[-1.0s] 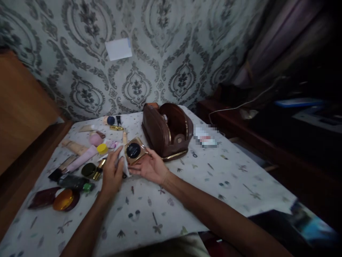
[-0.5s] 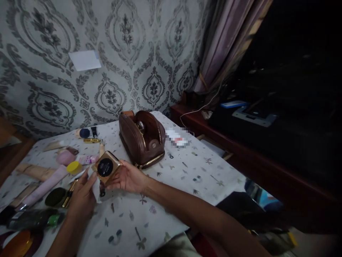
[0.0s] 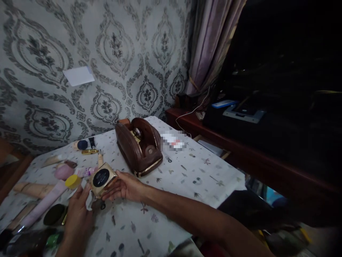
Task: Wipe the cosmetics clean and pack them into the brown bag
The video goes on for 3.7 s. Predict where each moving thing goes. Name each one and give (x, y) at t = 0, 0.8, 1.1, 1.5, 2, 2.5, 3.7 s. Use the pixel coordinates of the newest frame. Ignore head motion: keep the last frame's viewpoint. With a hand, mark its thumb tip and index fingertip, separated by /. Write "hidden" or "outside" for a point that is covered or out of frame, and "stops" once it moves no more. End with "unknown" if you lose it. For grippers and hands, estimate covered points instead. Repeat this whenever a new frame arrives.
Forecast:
gold square compact with black round centre: (102, 178) (102, 175) (103, 175) (103, 177) (106, 185) (112, 188) hidden
white wipe: (90, 198) (93, 196) (93, 195) (91, 198) (93, 200) (98, 201) (97, 201)
left hand: (98, 184)/(92, 182) (104, 188)/(95, 181) (103, 188)/(94, 183) (103, 191)/(93, 183) (104, 191)/(97, 184) (103, 189)/(100, 183) (102, 188)/(102, 179)
right hand: (116, 166)/(106, 188) (115, 176)/(107, 163) (114, 177)/(108, 162) (104, 195)/(107, 160) (104, 209)/(102, 190) (111, 180)/(110, 173) (139, 126)/(133, 125)

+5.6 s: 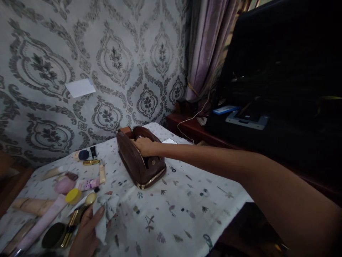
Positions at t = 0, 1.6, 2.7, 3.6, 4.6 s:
left hand: (105, 205)/(104, 192) (106, 206)/(107, 192) (110, 207)/(112, 196) (112, 208)/(113, 195) (111, 205)/(112, 195)
right hand: (135, 151)/(131, 145) (147, 148)/(145, 147) (143, 143)/(141, 142) (144, 146)/(141, 147) (141, 153)/(142, 152)

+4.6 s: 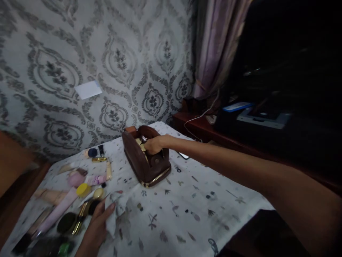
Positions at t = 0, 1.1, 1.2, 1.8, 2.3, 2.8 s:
white wipe: (111, 213) (110, 211) (109, 210) (99, 207) (82, 157) hidden
left hand: (116, 201)/(118, 192) (108, 199)/(111, 197) (108, 200)/(111, 200) (99, 182)/(98, 202) (86, 157)/(82, 150) (92, 155)/(94, 149)
right hand: (145, 153)/(146, 151) (111, 195)/(115, 199) (111, 196)/(116, 200) (110, 198)/(112, 203) (110, 196)/(112, 203) (112, 194)/(112, 203)

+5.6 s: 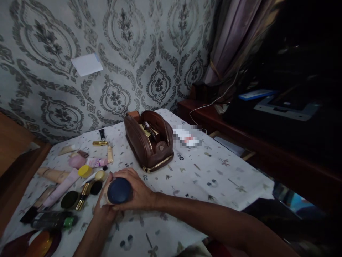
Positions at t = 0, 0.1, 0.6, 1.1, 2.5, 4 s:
white wipe: (103, 199) (105, 199) (117, 186) (117, 189) hidden (109, 193)
beige jar with dark blue lid: (118, 191) (119, 190) (126, 176) (125, 175) (126, 176) (122, 180)
left hand: (115, 175)/(117, 176) (114, 176)/(116, 177) (119, 175)/(120, 176) (116, 175)/(118, 172) (128, 186)/(132, 173) (117, 188)/(120, 174)
right hand: (111, 215)/(112, 177) (112, 213)/(113, 178) (120, 187)/(124, 165) (120, 187)/(124, 164) (125, 184)/(119, 172) (119, 195)/(116, 167)

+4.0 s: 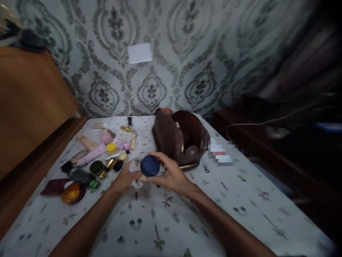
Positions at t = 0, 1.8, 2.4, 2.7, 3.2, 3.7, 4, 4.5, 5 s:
white wipe: (135, 173) hidden (181, 139) (176, 141) (174, 141) stops
beige jar with dark blue lid: (149, 167) (172, 160) (196, 170) (198, 178) (203, 145) (198, 123) (194, 126) (190, 129) (185, 126)
right hand: (147, 179)/(148, 154) (173, 173)/(172, 146) (201, 183)/(194, 156) (204, 189)/(196, 161) (211, 148)/(205, 132) (201, 129)/(206, 115) (196, 131)/(200, 117) (190, 136)/(191, 121) (186, 130)/(186, 119)

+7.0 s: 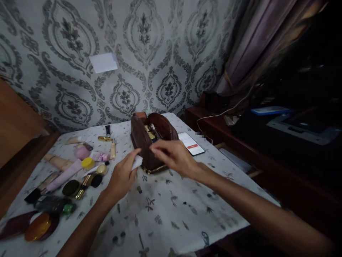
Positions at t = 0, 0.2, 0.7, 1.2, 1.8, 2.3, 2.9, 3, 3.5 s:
white wipe: (137, 162) (130, 180) (93, 207) (44, 223) (60, 224) (97, 199) (88, 195) (91, 194) (101, 190)
dark red jar with amber lid: (41, 226) (41, 226) (41, 226) (52, 226) (68, 226) (106, 203) (106, 199) (106, 197) (118, 183)
left hand: (133, 166)/(140, 151) (125, 183)/(135, 174) (91, 202)/(95, 202) (46, 217)/(47, 208) (65, 223)/(67, 209) (96, 203)/(100, 189) (88, 177)/(100, 181) (90, 178)/(103, 183) (94, 179)/(110, 173)
right hand: (152, 150)/(149, 152) (137, 187)/(139, 191) (98, 201)/(104, 203) (94, 212)/(99, 212) (96, 219)/(95, 208) (103, 216)/(97, 196) (94, 222)/(100, 194) (95, 218)/(101, 191) (106, 194)/(111, 178)

